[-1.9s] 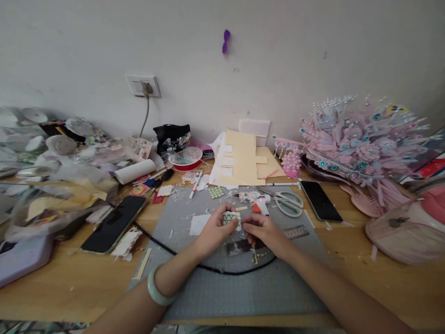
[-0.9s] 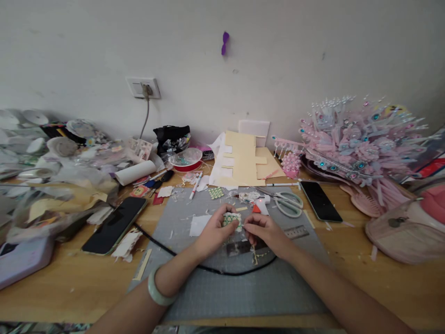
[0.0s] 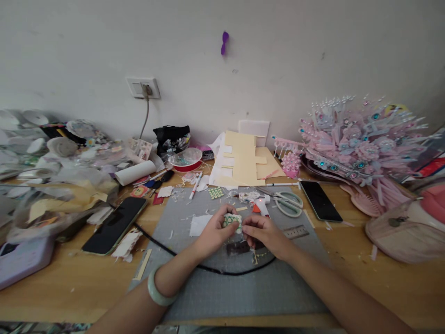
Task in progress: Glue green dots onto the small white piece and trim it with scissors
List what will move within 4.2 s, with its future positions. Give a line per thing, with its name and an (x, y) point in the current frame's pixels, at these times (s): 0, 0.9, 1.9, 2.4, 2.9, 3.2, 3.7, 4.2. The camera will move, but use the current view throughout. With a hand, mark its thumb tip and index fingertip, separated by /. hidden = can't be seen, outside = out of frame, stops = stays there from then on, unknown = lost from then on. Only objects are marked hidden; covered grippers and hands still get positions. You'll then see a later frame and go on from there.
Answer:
left hand: (240, 222)/(237, 217) (242, 233)/(244, 226) (240, 225)/(238, 218) (240, 222)/(236, 216) (241, 223)/(237, 217) stops

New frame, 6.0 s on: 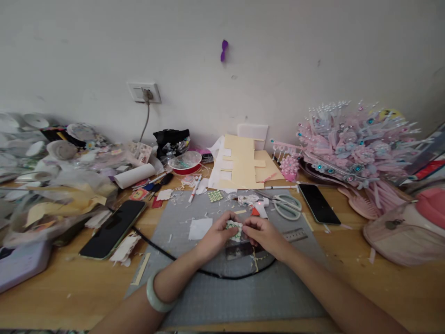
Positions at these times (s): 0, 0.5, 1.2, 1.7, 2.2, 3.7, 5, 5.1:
green dotted square piece: (234, 230) (234, 229) (234, 228) (234, 227) (233, 226) (232, 219) (234, 231) (236, 223)
left hand: (238, 229)/(239, 224) (238, 227)/(239, 221) (239, 227)/(240, 223) (241, 226)/(241, 220) (239, 222)/(238, 219) (235, 227)/(233, 210) (241, 234)/(240, 237) (235, 223)/(233, 227)
right hand: (242, 228)/(244, 233) (243, 227)/(239, 225) (241, 230)/(239, 231) (245, 228)/(244, 232) (249, 220)/(247, 222) (258, 221)/(257, 231) (244, 232)/(242, 229) (245, 228)/(243, 227)

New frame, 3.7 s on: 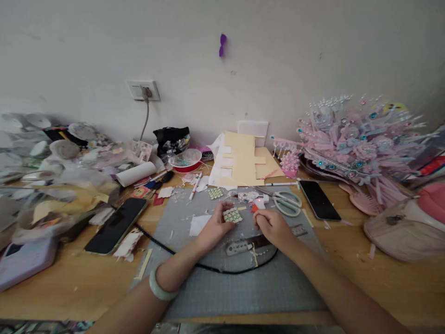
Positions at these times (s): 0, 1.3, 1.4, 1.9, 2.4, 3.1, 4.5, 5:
green dotted square piece: (232, 215) (234, 227) (235, 219) (231, 219) stops
green dotted square piece: (216, 192) (216, 192) (216, 192) (216, 192) (216, 192) (205, 191) (238, 210) (239, 214)
small white sheet: (200, 225) (200, 225) (200, 225) (200, 225) (200, 225) (200, 225) (227, 218) (231, 213)
left hand: (235, 224)/(233, 207) (241, 230)/(240, 233) (235, 219)/(233, 223) (212, 198)/(211, 207) (212, 197)/(212, 200) (196, 195)/(196, 200) (220, 202)/(220, 206) (226, 209)/(227, 199)
right hand: (258, 217)/(257, 227) (243, 228)/(242, 225) (245, 224)/(244, 223) (248, 222)/(245, 222) (248, 221)/(245, 223) (206, 195)/(203, 199) (235, 216)/(235, 214) (239, 220)/(235, 218)

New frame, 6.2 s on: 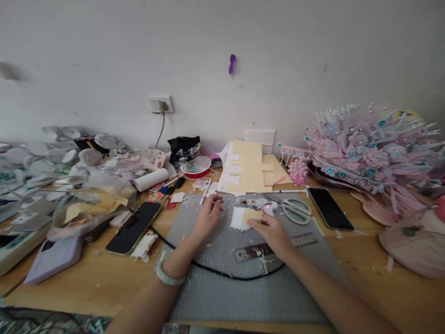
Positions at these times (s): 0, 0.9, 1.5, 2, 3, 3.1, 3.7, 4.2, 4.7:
green dotted square piece: (252, 216) (248, 224) (248, 223) (249, 221) (253, 212) (254, 211) (243, 213) (243, 218) (243, 218)
left hand: (219, 201)/(222, 201) (238, 217)/(236, 206) (240, 219)/(238, 214) (232, 209)/(232, 209) (241, 224)/(245, 215) (241, 225)/(246, 213) (242, 218)/(242, 208) (237, 220)/(243, 214) (246, 224)/(244, 222)
right hand: (248, 221)/(246, 223) (245, 228)/(241, 227) (245, 227)/(241, 226) (246, 225)/(245, 227) (254, 217)/(247, 215) (257, 217)/(248, 208) (254, 225)/(242, 210) (250, 216)/(249, 215) (247, 221)/(246, 220)

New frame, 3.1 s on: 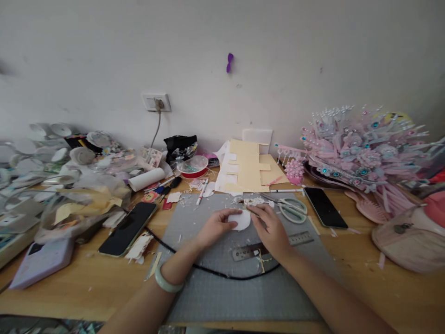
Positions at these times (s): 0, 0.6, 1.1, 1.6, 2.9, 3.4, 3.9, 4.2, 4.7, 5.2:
green dotted square piece: (251, 211) (240, 212) (240, 218) (240, 218) (243, 219) (241, 221) (233, 222) stops
small white sheet: (240, 220) (240, 221) hidden hidden hidden hidden (237, 225) (230, 224) (234, 225) (235, 224)
left hand: (238, 225)/(243, 213) (240, 217)/(239, 208) (234, 219)/(240, 213) (244, 223)/(242, 222) (244, 227)/(241, 227) (244, 235)/(241, 234) (236, 220)/(235, 218) (232, 216)/(232, 216) (236, 217)/(234, 218) (236, 217)/(235, 217)
right hand: (254, 217)/(245, 208) (252, 224)/(239, 210) (248, 215)/(246, 215) (244, 220)/(243, 220) (244, 224)/(248, 228) (241, 230)/(246, 230) (248, 220)/(250, 221) (308, 196)/(314, 196) (309, 202)/(327, 194) (334, 197)/(330, 208)

